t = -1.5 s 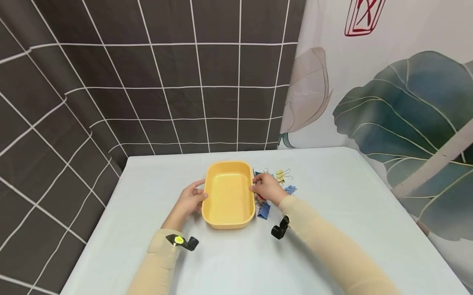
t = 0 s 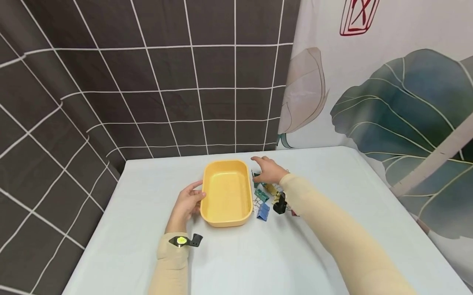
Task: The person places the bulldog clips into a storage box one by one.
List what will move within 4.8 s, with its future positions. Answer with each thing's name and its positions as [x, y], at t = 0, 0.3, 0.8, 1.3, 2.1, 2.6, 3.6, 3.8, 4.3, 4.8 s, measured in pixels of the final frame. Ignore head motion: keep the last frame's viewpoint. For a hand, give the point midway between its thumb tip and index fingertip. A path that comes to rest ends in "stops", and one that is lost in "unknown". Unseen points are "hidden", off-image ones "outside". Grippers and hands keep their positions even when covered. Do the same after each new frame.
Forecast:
teal bulldog clip: [256, 177] [256, 177] [253, 177] [253, 171] [246, 160] [236, 166] [232, 179] stops
right hand: [254, 169] [253, 174] [255, 180] [254, 171] [245, 161] [236, 167] [234, 180] [234, 181] [235, 180] [234, 177]

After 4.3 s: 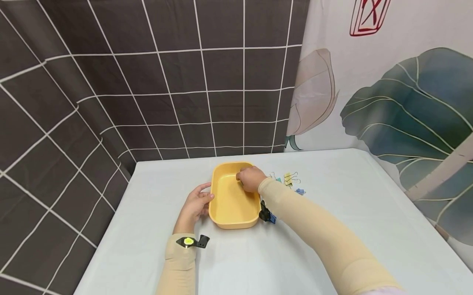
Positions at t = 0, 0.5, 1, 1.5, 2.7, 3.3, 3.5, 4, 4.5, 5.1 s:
yellow bulldog clip: [287, 179] [287, 179] [287, 179] [287, 179] [287, 179] [287, 179] [288, 177] [284, 169] [276, 163] [257, 164]
right hand: [243, 182] [242, 179] [246, 167] [261, 162] [288, 176] [292, 179] [292, 178] [289, 169] [279, 163] [259, 165]

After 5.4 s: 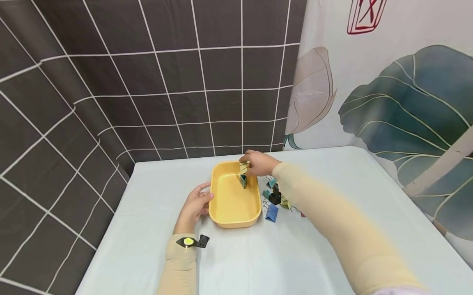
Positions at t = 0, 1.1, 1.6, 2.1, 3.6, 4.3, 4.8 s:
yellow bulldog clip: [244, 168] [223, 184] stops
right hand: [246, 168] [227, 186] [229, 188] [228, 187] [264, 166] [269, 182] [270, 182]

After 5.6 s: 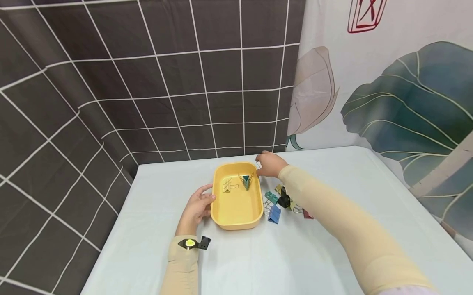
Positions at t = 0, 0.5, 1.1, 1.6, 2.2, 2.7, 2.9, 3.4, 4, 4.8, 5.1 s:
right hand: [260, 168] [245, 175] [233, 188] [231, 196] [233, 200] [234, 199] [233, 200] [231, 194] [251, 174] [278, 187] [282, 191]

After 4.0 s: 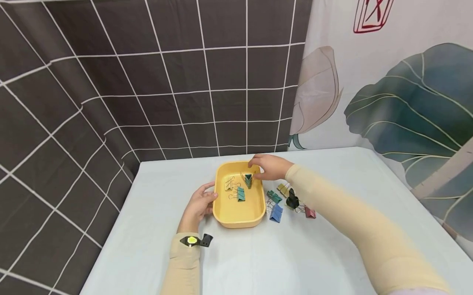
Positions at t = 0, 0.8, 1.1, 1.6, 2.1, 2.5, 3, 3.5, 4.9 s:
yellow bulldog clip: [283, 189] [283, 189] [283, 189] [283, 189] [279, 182] [272, 175] [260, 174] [245, 184] [247, 203]
right hand: [254, 173] [280, 186] [284, 191] [285, 192] [281, 184] [274, 178] [261, 176] [247, 185] [248, 205]

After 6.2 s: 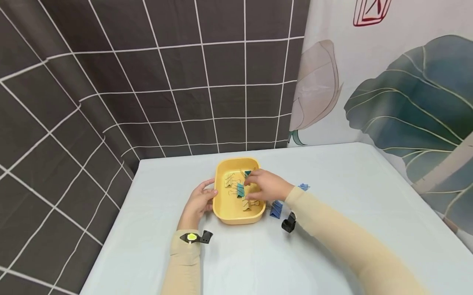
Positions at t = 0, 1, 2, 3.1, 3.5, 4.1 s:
right hand: [248, 193] [297, 179] [305, 184] [311, 188] [311, 187] [312, 180]

